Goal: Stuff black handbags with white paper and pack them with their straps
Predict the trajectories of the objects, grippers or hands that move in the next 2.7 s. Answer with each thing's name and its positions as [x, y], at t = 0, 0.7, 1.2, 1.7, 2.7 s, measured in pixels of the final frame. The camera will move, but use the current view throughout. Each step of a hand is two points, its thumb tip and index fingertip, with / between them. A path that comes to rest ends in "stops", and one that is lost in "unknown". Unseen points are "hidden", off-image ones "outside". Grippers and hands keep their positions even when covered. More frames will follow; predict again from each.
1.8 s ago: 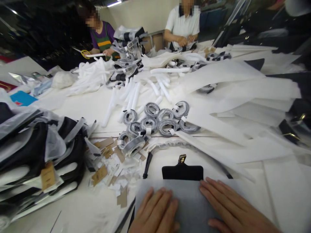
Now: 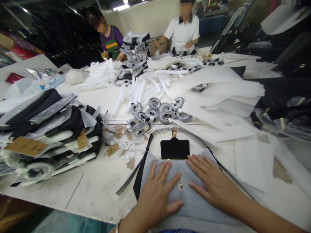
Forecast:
black handbag with gold clasp: [179, 178] [179, 189] [175, 188] [177, 187] [178, 179]
translucent tissue cover sheet: [184, 188] [189, 195] [187, 199] [187, 200] [186, 187]
left hand: [182, 205]/[182, 175] [183, 208]/[181, 178] [183, 211]/[178, 182] [178, 213]/[186, 206] [177, 209]/[183, 197]
right hand: [193, 184]/[187, 163] [184, 169]/[177, 163] [185, 191]/[175, 180] [183, 192]/[174, 186] [211, 126]/[207, 114]

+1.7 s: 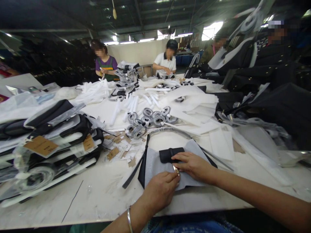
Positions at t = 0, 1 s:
right hand: [179, 169]/[172, 167] [191, 123]/[187, 115]

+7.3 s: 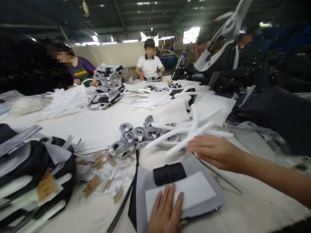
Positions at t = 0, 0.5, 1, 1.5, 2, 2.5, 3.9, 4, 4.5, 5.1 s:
black handbag with gold clasp: [174, 188] [172, 196] [174, 194] [178, 200] [180, 200] [173, 194] outside [187, 229] [179, 212] [180, 209]
translucent tissue cover sheet: [177, 193] [174, 202] [176, 198] [179, 198] [181, 198] [173, 196] outside outside [182, 219] [183, 216]
flat white foam pad: [181, 195] [177, 205] [179, 200] [186, 199] [188, 199] [176, 198] outside outside [188, 226] [190, 222]
rolled white foam tube: [189, 140] [209, 168] [205, 158] outside hidden hidden hidden hidden hidden hidden
bunch of white foam tubes: [187, 131] [193, 135] stops
left hand: [179, 217]/[182, 196] [174, 216]/[192, 208] [171, 213]/[190, 206] [177, 222]/[192, 201] outside/[191, 202] [172, 211]/[187, 197] outside outside outside outside/[198, 232]
right hand: [197, 158]/[185, 154] [206, 225]/[190, 200] [210, 155]/[201, 151] outside outside/[186, 224] [212, 199]/[198, 194] [160, 176]/[153, 173] [142, 167]/[138, 162] [136, 173]/[131, 177] [134, 177]/[133, 178]

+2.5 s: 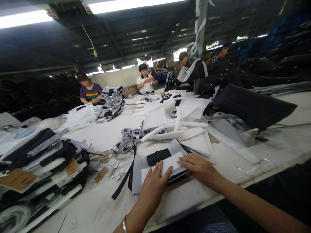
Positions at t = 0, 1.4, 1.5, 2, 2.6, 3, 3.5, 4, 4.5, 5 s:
black handbag with gold clasp: [160, 166] [167, 184] [168, 181] [166, 178] [167, 177] [166, 178] [166, 181] [166, 184] [164, 189] [163, 189]
translucent tissue cover sheet: [160, 167] [170, 187] [171, 184] [168, 182] [169, 180] [167, 181] [169, 183] [166, 185] [163, 190] [163, 189]
flat white foam pad: [163, 168] [172, 186] [172, 186] [172, 185] [174, 183] [172, 184] [170, 184] [168, 186] [164, 190] [164, 189]
left hand: [161, 179]/[171, 166] [171, 202]/[178, 190] [175, 198]/[177, 189] [178, 193]/[178, 187] [179, 193]/[178, 187] [176, 192]/[176, 186] [169, 201]/[176, 188] [158, 204]/[176, 189] [167, 211]/[176, 192] [166, 210]/[176, 193]
right hand: [189, 164]/[178, 161] [150, 154]/[145, 153] [139, 153]/[135, 150] [135, 160]/[131, 163] [133, 163]/[133, 164] [156, 146]/[151, 145] [192, 155]/[190, 154] [205, 190]/[198, 189] [204, 188]/[195, 171] unknown

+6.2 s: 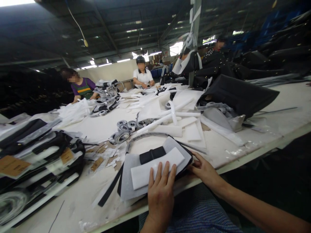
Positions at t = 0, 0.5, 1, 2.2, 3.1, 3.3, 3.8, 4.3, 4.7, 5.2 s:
black handbag with gold clasp: [155, 167] [153, 166] [150, 158] [141, 153] [141, 147] [140, 148] [139, 150] [139, 150] [140, 150] [140, 148]
translucent tissue cover sheet: [155, 168] [147, 168] [133, 162] [123, 162] [123, 152] [120, 155] [119, 158] stops
flat white foam pad: [157, 168] [150, 168] [137, 166] [125, 162] [123, 157] [120, 159] stops
thin translucent wrapping strip: hidden hidden hidden hidden hidden hidden [172, 159] [185, 173] [186, 180] hidden
left hand: [168, 179]/[175, 165] [165, 176]/[168, 163] [152, 167]/[152, 155] [144, 161]/[137, 148] [140, 159]/[137, 147] [138, 159]/[133, 146] stops
right hand: [185, 164]/[186, 150] [184, 159]/[184, 146] [227, 133]/[224, 134] [173, 155]/[170, 146] [166, 133]/[161, 133] [170, 161]/[160, 163] [185, 165]/[181, 164] [182, 157]/[184, 164] [177, 147]/[172, 142] [215, 107]/[220, 113]

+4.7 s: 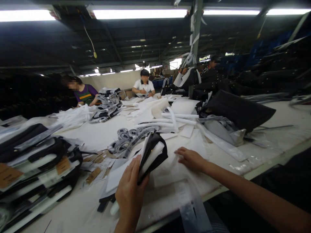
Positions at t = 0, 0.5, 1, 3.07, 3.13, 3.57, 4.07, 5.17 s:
black handbag with gold clasp: [144, 162] [144, 159] [144, 159] [142, 161] [143, 161] [151, 166] [153, 168] [150, 167]
translucent tissue cover sheet: [121, 171] [121, 170] [121, 170] [128, 165] [129, 164] [147, 164] [153, 170] [150, 170]
flat white foam pad: [123, 173] [124, 171] [124, 170] [130, 166] [131, 166] [150, 164] [154, 170] [151, 171]
thin translucent wrapping strip: [190, 197] hidden hidden [168, 175] [171, 177] [219, 195] [183, 220] [159, 139]
left hand: [143, 171]/[138, 156] [142, 170]/[138, 155] [142, 170]/[138, 155] [144, 170]/[143, 155] [146, 170]/[145, 155] [161, 174]/[166, 160] [166, 183]/[172, 171] [163, 183]/[167, 173]
right hand: [180, 160]/[175, 154] [217, 120]/[222, 126] [170, 204]/[167, 175] [168, 162]/[164, 158] [173, 168]/[170, 161] [187, 187]/[174, 181] [198, 224]/[196, 222] [158, 128]/[158, 128]

